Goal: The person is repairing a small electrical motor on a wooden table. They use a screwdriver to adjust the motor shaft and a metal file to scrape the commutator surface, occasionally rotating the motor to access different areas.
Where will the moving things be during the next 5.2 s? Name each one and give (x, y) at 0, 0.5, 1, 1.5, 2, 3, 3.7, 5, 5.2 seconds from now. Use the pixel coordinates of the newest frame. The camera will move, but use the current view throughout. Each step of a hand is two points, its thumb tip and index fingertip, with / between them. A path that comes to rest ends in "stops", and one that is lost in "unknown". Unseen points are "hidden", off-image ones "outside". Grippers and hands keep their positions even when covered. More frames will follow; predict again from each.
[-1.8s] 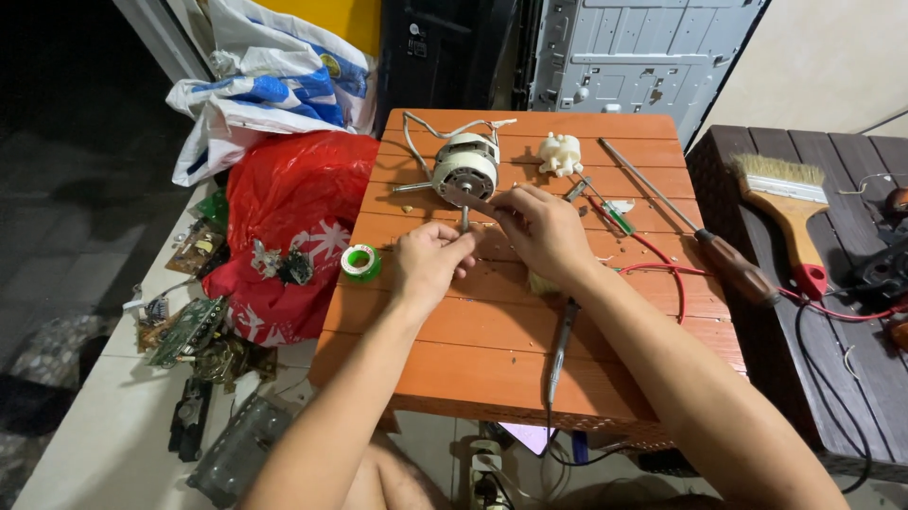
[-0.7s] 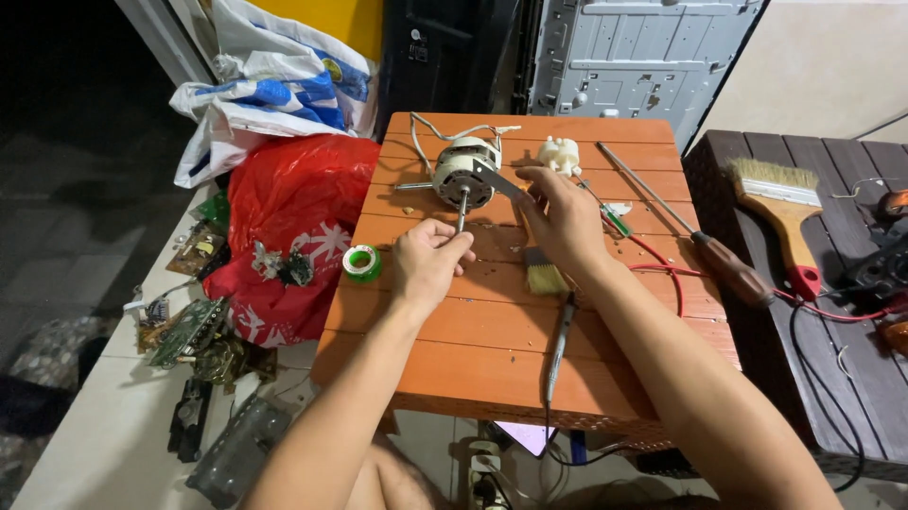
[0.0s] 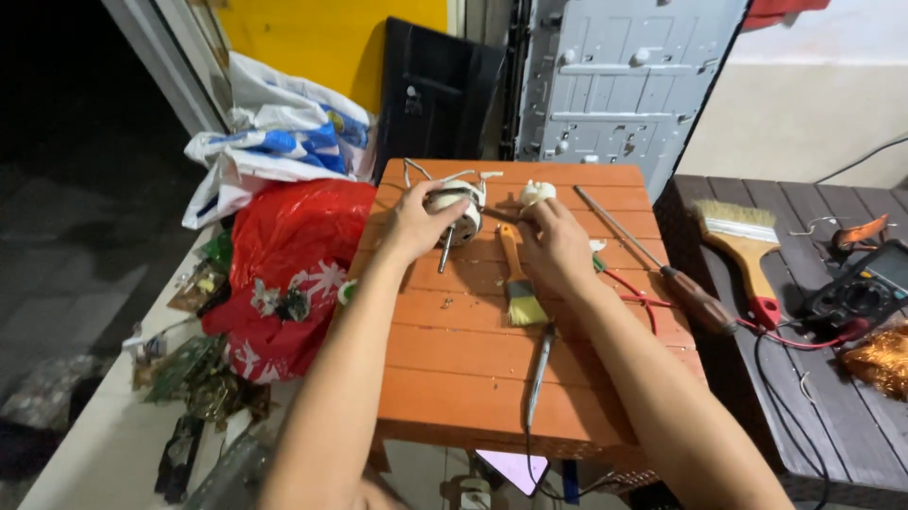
small white electric motor: (454, 208) (457, 212) (469, 230) stops
flat metal scraping blade: (502, 215) (502, 201) (499, 198) (497, 200) (493, 198) (498, 194) (508, 192) stops
left hand: (468, 206)/(442, 187) (485, 236)/(445, 194) (497, 214)/(475, 205) (485, 202)/(472, 212) (487, 199)/(473, 213) (486, 199)/(467, 214) (467, 187)/(464, 201) stops

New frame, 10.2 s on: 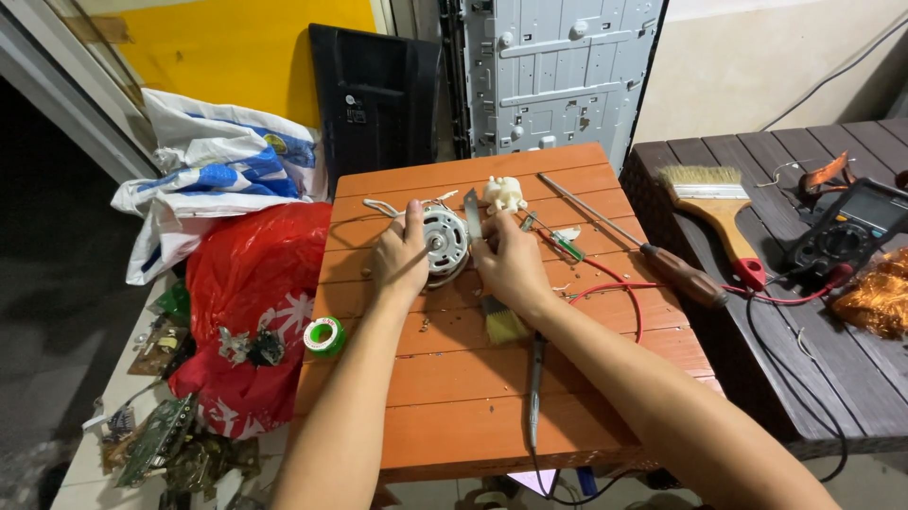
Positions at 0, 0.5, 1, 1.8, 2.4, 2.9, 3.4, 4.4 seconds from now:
flat metal scraping blade: (472, 215) (470, 210) (467, 207) (466, 210) (464, 208) (460, 208) (473, 207) (491, 245)
left hand: (418, 200)/(422, 221) (426, 203)/(429, 219) (435, 210)/(436, 214) (440, 212)/(439, 215) (458, 220)/(446, 214) (479, 253)/(451, 212) (477, 242)/(447, 214) (471, 248)/(442, 213)
right hand: (476, 246)/(482, 237) (475, 241)/(479, 231) (476, 237)/(479, 227) (478, 240)/(481, 228) (480, 234)/(482, 223) (480, 231)/(476, 220) (488, 234)/(491, 222) (650, 244)/(671, 228)

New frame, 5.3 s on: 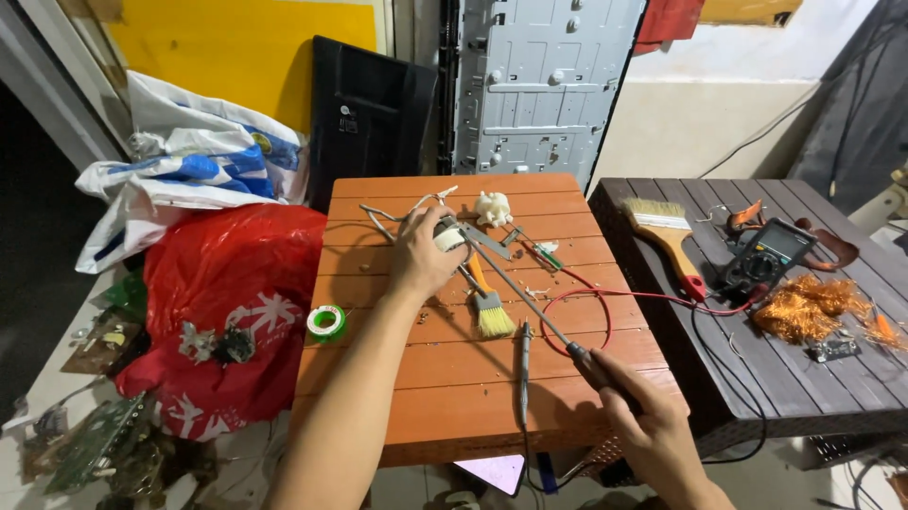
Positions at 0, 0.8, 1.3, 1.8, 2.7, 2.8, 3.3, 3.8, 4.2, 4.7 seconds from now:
small white electric motor: (445, 239) (447, 237) (450, 239) (449, 244) (453, 240) (458, 240) (451, 239) (439, 241) (425, 234) (432, 235)
flat metal scraping blade: (488, 242) (488, 242) (488, 242) (488, 242) (488, 242) (488, 242) (495, 249) (494, 256) stops
long screwdriver with brown handle: (575, 350) (588, 330) (616, 331) (618, 295) stops
left hand: (462, 246)/(452, 216) (473, 250)/(457, 222) (473, 249)/(455, 220) (450, 278)/(427, 224) (443, 256)/(426, 210) (449, 253)/(430, 208) (459, 248)/(426, 209) (447, 227)/(427, 215) (430, 214)/(414, 213) (448, 218)/(422, 211)
right hand: (608, 397)/(597, 356) (608, 367)/(609, 329) (646, 361)/(633, 341) (611, 306)/(621, 284) (497, 253)/(506, 248) (497, 253)/(506, 251) (505, 258)/(506, 256) (494, 261)/(497, 256) (503, 263)/(504, 258) (503, 269)/(513, 266)

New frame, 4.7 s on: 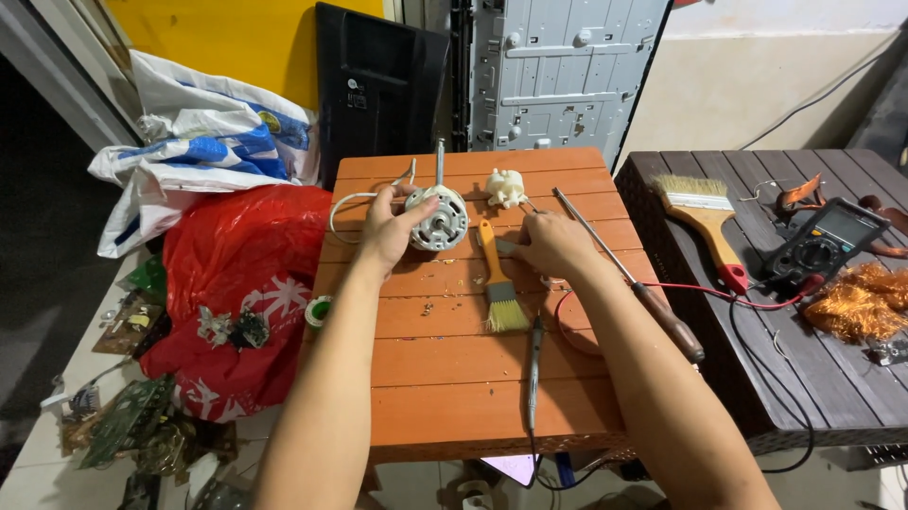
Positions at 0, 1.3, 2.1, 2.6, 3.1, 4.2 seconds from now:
small white electric motor: (436, 218) (444, 233) (445, 234) (447, 234) (448, 235) (452, 249)
flat metal scraping blade: (505, 246) (486, 204) (487, 203) (488, 202) (490, 204) (493, 210)
left hand: (451, 200)/(425, 191) (459, 203)/(446, 204) (456, 205)/(444, 207) (464, 205)/(450, 202) (473, 216)/(452, 202) (476, 263)/(469, 210)
right hand: (516, 253)/(528, 249) (485, 230)/(488, 217) (483, 230)/(486, 220) (485, 227)/(486, 219) (486, 228)/(485, 219) (516, 215)/(501, 202)

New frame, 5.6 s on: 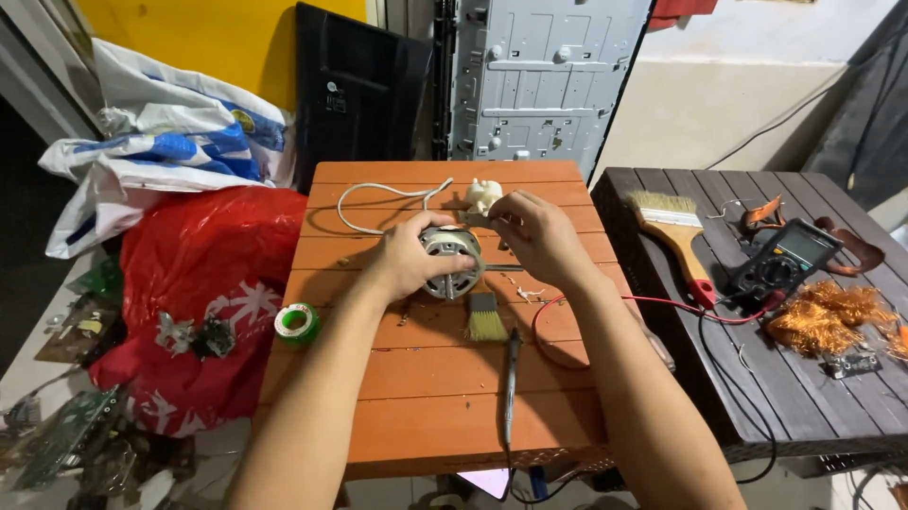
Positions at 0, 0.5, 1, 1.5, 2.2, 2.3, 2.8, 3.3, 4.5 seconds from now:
small white electric motor: (448, 261) (444, 259) (442, 257) (443, 257) (446, 261) (447, 261) (442, 258) (428, 219) (443, 214)
flat metal scraping blade: (474, 220) (457, 227) (466, 229) (469, 233) (465, 231) (465, 231) (487, 227) (511, 184) (491, 203)
left hand: (474, 268)/(455, 225) (471, 262)/(452, 224) (468, 259)/(449, 222) (467, 259)/(449, 223) (467, 284)/(460, 227) (466, 288)/(461, 228) (468, 274)/(454, 224) (454, 235)/(436, 186) (469, 235)/(451, 202)
right hand: (496, 228)/(492, 219) (475, 230)/(470, 225) (487, 236)/(482, 233) (489, 235)/(485, 236) (485, 227)/(480, 228) (487, 226)/(479, 228) (497, 231)/(493, 230) (523, 190)/(514, 187) (503, 200)/(493, 200)

